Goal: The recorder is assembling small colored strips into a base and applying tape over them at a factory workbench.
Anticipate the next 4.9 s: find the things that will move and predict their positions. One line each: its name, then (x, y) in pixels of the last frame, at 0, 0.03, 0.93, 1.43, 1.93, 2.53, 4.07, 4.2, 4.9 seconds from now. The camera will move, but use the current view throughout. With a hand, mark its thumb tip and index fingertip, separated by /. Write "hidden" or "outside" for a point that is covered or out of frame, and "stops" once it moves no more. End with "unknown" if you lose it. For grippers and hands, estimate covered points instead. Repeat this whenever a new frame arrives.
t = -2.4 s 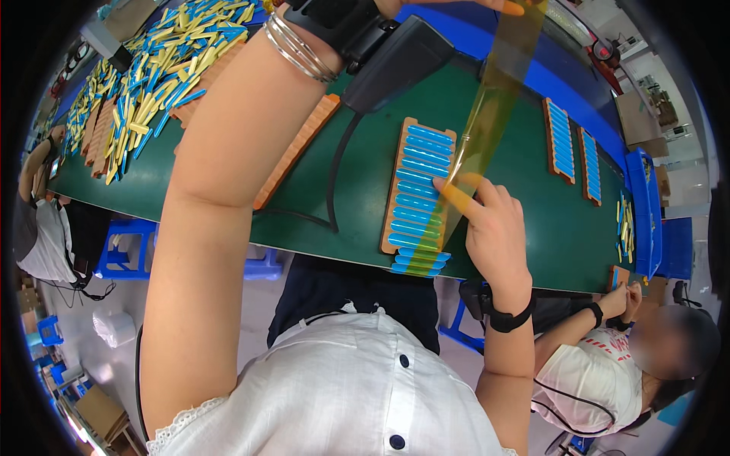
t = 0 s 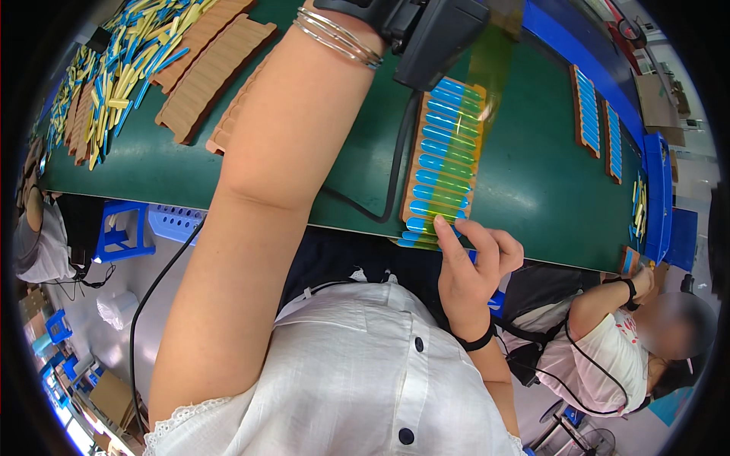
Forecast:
amber translucent tape: (485, 80) (483, 79) (495, 78) (481, 70) (469, 66) (488, 58) (502, 55) (499, 55) (494, 63)
right hand: (442, 242)/(435, 222) (442, 242)/(435, 222) (442, 229)/(446, 217) (450, 197)/(453, 197) (445, 198)/(452, 194) (426, 206)/(444, 201) (406, 204)/(437, 149) (415, 219)/(443, 175) (455, 170)/(458, 176)

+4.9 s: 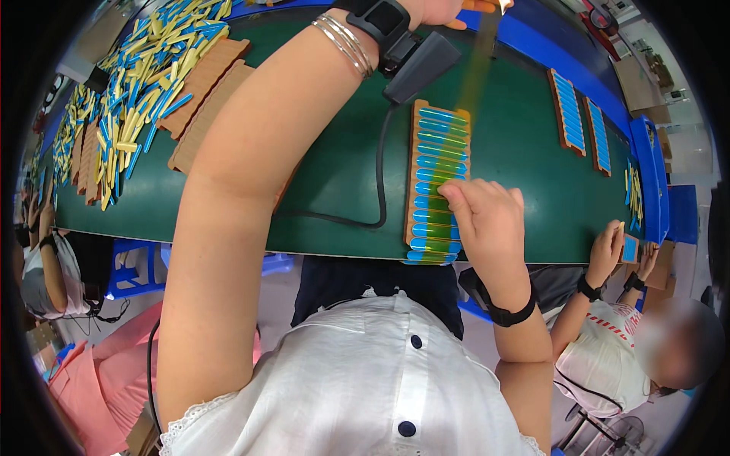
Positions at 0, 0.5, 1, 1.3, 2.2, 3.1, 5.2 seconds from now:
amber translucent tape: (471, 89) (457, 85) (451, 86) (451, 88) (460, 78) (482, 64) (499, 239)
row of blue strips: (439, 177) (439, 177) (439, 177) (439, 177) (439, 177) (482, 226) hidden
left hand: outside outside outside/(498, 8) outside/(492, 13) outside/(503, 18) unknown
right hand: (447, 192)/(450, 196) (434, 224)/(441, 208) (443, 165)/(447, 179) (443, 136)/(446, 157) (484, 87)/(470, 102) (546, 162)/(578, 115) (435, 326)/(440, 290)

